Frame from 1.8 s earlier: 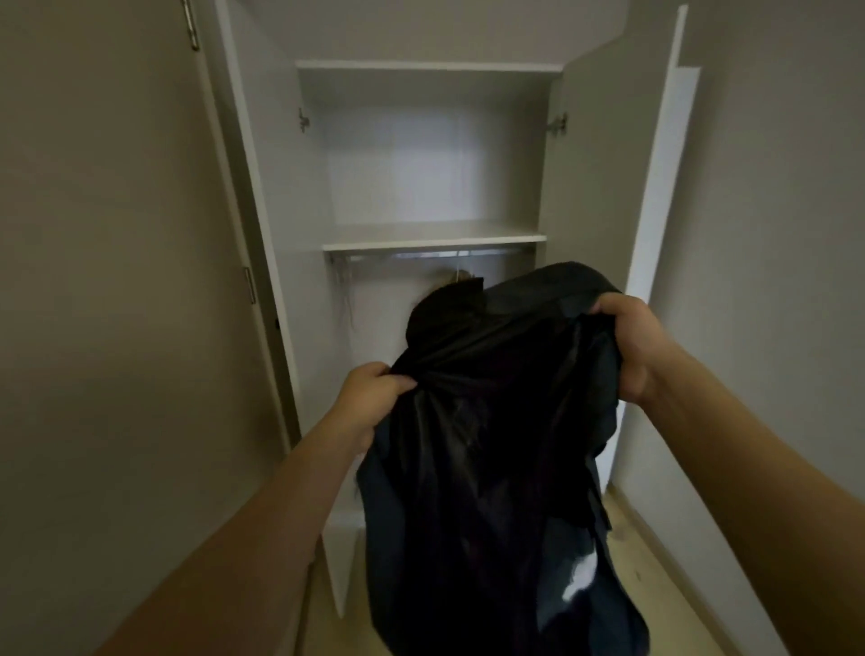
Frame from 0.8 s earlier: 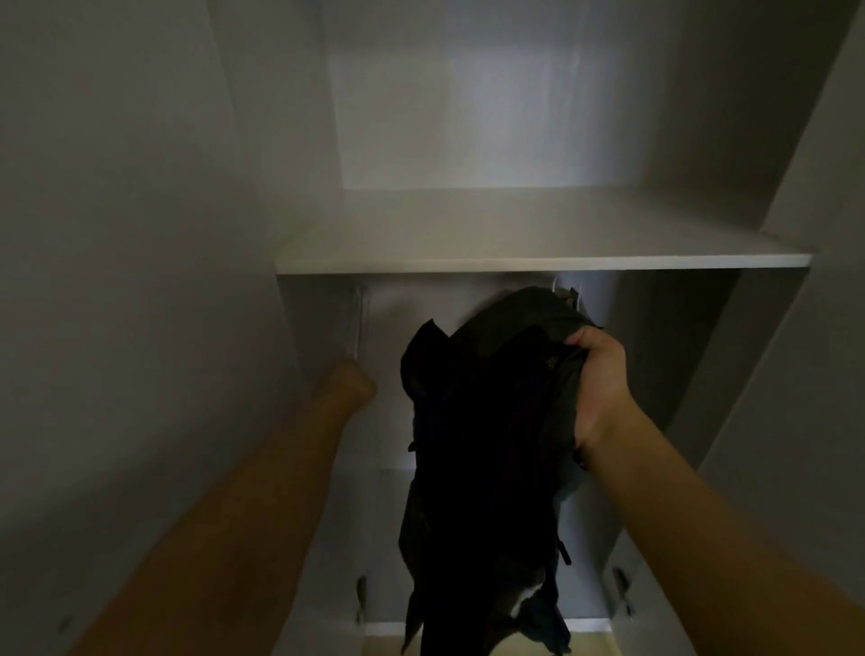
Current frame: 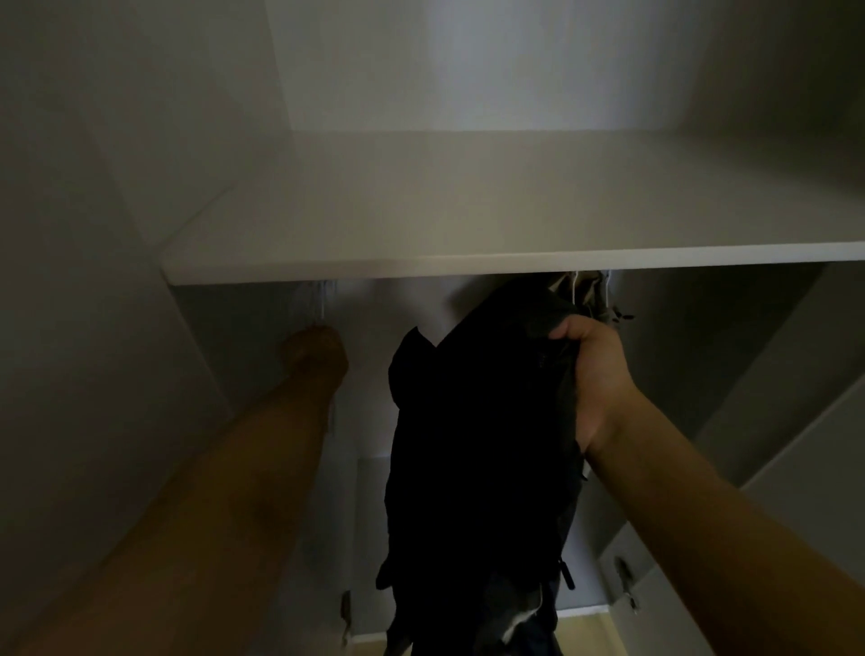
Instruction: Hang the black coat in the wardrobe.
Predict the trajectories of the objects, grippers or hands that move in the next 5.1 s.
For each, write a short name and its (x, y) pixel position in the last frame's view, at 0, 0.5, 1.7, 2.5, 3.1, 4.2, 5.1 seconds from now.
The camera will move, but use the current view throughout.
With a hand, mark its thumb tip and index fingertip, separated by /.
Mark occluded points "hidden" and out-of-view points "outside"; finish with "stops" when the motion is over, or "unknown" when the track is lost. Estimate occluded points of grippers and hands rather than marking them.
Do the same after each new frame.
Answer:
black coat: (484, 467) (478, 460) (699, 598) outside outside outside outside
white wire hanger: (326, 345) (327, 340) (493, 500) hidden outside outside outside
left hand: (333, 358)/(318, 346) (331, 336)/(308, 313) (446, 485)/(443, 506) unknown
right hand: (535, 338)/(524, 334) (517, 340)/(499, 338) (741, 371)/(734, 376) outside outside outside outside

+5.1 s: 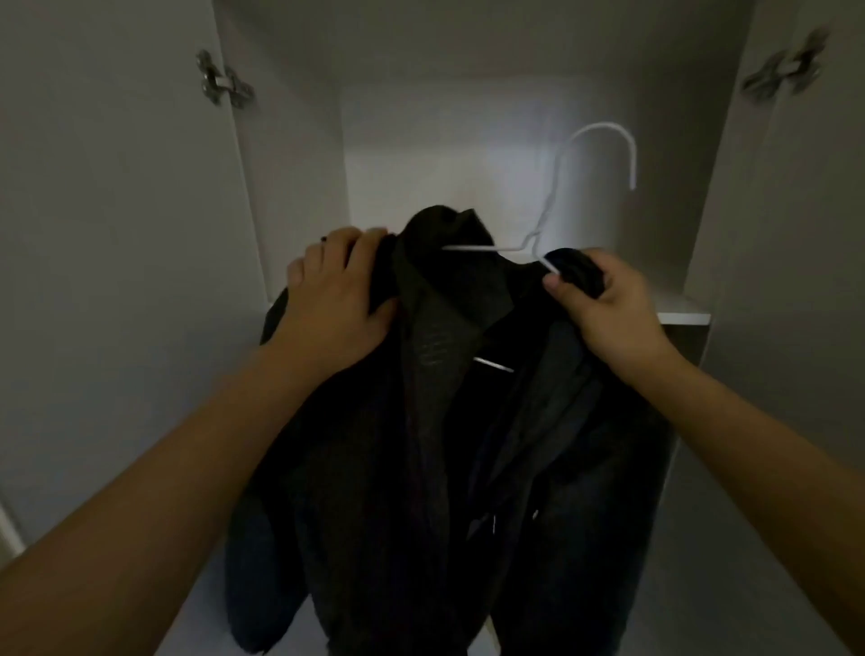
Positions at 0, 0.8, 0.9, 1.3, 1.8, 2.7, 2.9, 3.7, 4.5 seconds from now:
black coat: (453, 453) (384, 524) (387, 515) (400, 464) (411, 430) (410, 469) (408, 457) (388, 456) (398, 478)
white wire hanger: (520, 284) (388, 413) (390, 404) (408, 364) (413, 344) (413, 382) stops
left hand: (381, 295)/(374, 240) (343, 438)/(340, 449) (346, 428)/(345, 439) (374, 383)/(377, 394) (388, 355)/(386, 361) (402, 484)/(389, 471) (400, 508)/(397, 508) (410, 487)/(407, 493) (402, 528)/(403, 517)
right hand: (545, 278)/(549, 267) (403, 403)/(413, 402) (401, 397)/(411, 400) (419, 366)/(416, 359) (433, 355)/(429, 349) (426, 451)/(434, 431) (436, 492)/(448, 471) (428, 465)/(439, 450) (443, 509)/(439, 503)

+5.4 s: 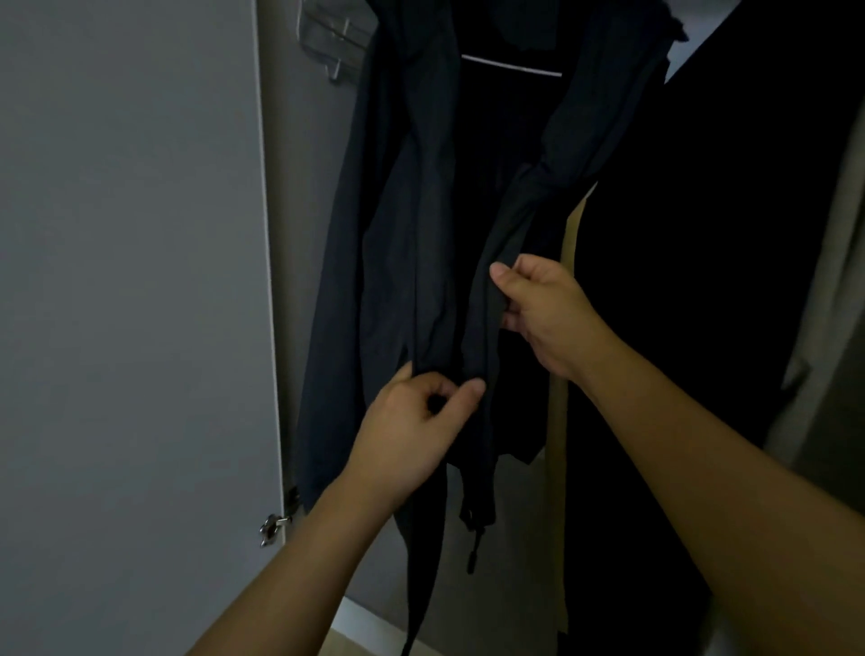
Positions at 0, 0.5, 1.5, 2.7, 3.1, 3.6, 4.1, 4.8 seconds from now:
black coat: (453, 230) (472, 230) (456, 242) (458, 242) (456, 231) (476, 215) (464, 205) (466, 200)
left hand: (480, 382)/(464, 411) (502, 404)/(452, 415) (481, 385)/(485, 402) (470, 289)/(474, 287) (492, 295)/(507, 300) (533, 282)/(509, 276) (521, 272)/(519, 279) (523, 259)/(513, 273)
right hand: (490, 268)/(489, 285) (489, 260)/(487, 275) (475, 428)/(492, 454) (512, 431)/(484, 420) (515, 415)/(490, 410) (521, 402)/(505, 405) (502, 412)/(480, 414) (517, 399)/(504, 411)

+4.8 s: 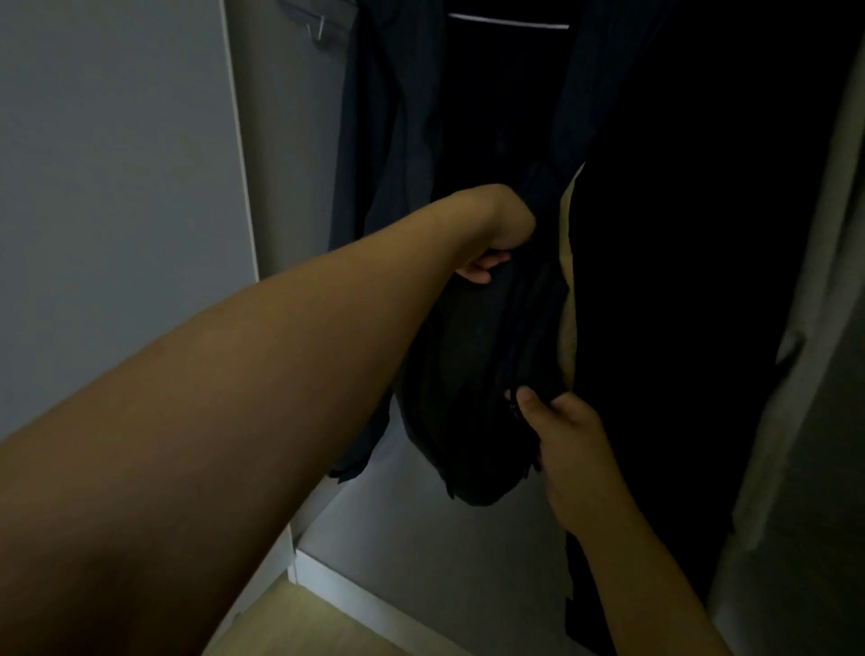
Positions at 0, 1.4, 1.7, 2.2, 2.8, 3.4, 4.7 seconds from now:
black coat: (459, 169) (424, 220) (432, 222) (436, 231) (425, 229) (422, 235) (428, 237)
left hand: (524, 234)/(513, 250) (420, 411)/(408, 446) (440, 372)/(452, 389) (432, 384)/(438, 398) (417, 382)/(425, 412) (418, 382)/(398, 432) (417, 379)/(401, 436)
right hand: (518, 387)/(504, 400) (481, 389)/(464, 396) (480, 395)/(491, 413) (473, 397)/(475, 423) (452, 395)/(451, 417) stops

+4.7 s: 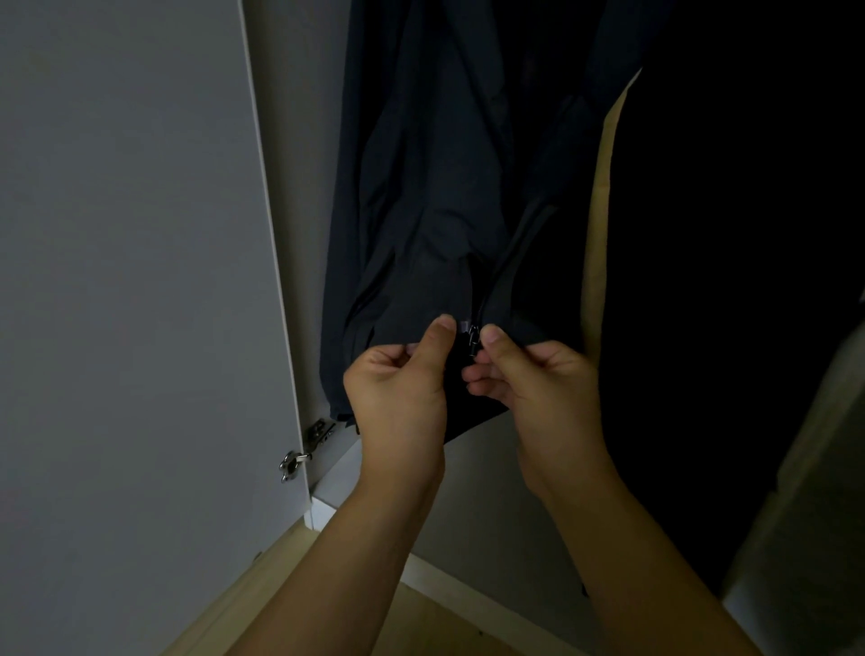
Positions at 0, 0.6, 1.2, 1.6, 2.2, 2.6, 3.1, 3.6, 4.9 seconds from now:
black coat: (466, 156) (467, 151) (470, 149) (466, 160) (464, 162) (460, 162) (470, 154) (491, 147) (497, 139)
left hand: (448, 317)/(433, 375) (438, 315)/(441, 365) (450, 315)/(453, 371) (459, 323)/(439, 378) (439, 350)/(419, 392) (476, 377)/(448, 369) (479, 346)/(473, 372) (494, 325)/(483, 345) (537, 220)/(541, 225)
right hand: (485, 329)/(481, 353) (473, 327)/(464, 338) (484, 325)/(475, 339) (490, 328)/(484, 356) (491, 324)/(496, 353) (489, 337)/(489, 370) (488, 361)/(494, 366) (515, 352)/(521, 378) (515, 278)/(533, 292)

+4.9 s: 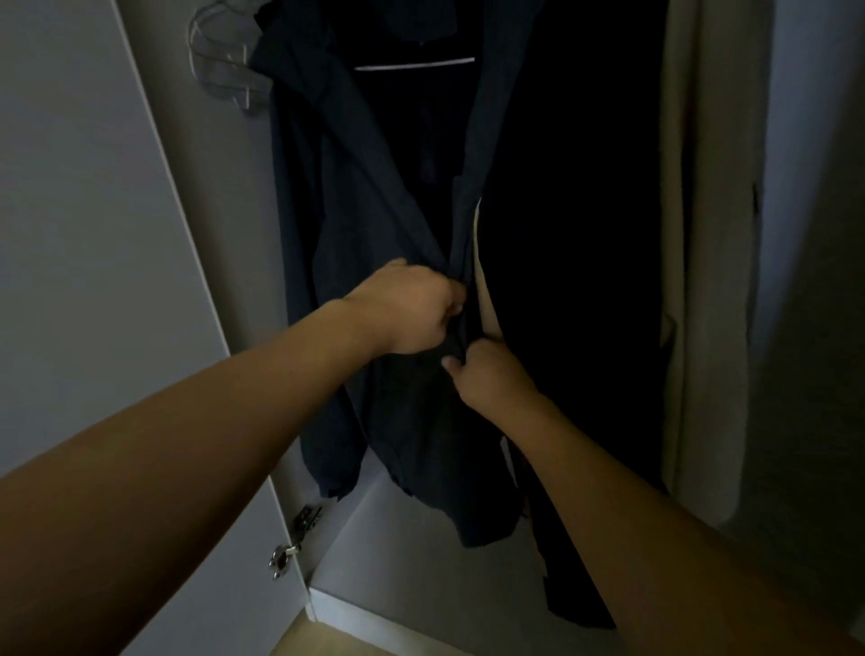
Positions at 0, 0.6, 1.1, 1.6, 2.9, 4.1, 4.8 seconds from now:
black coat: (399, 250) (407, 251) (409, 178) (407, 100) outside hidden hidden
white wire hanger: (415, 47) (415, 47) (415, 47) (415, 47) outside hidden hidden
left hand: (442, 312)/(444, 317) (443, 146)/(443, 142) outside outside outside unknown
right hand: (441, 356)/(464, 362) (444, 223)/(452, 238) (430, 68)/(434, 91) (433, 77)/(444, 106) outside unknown

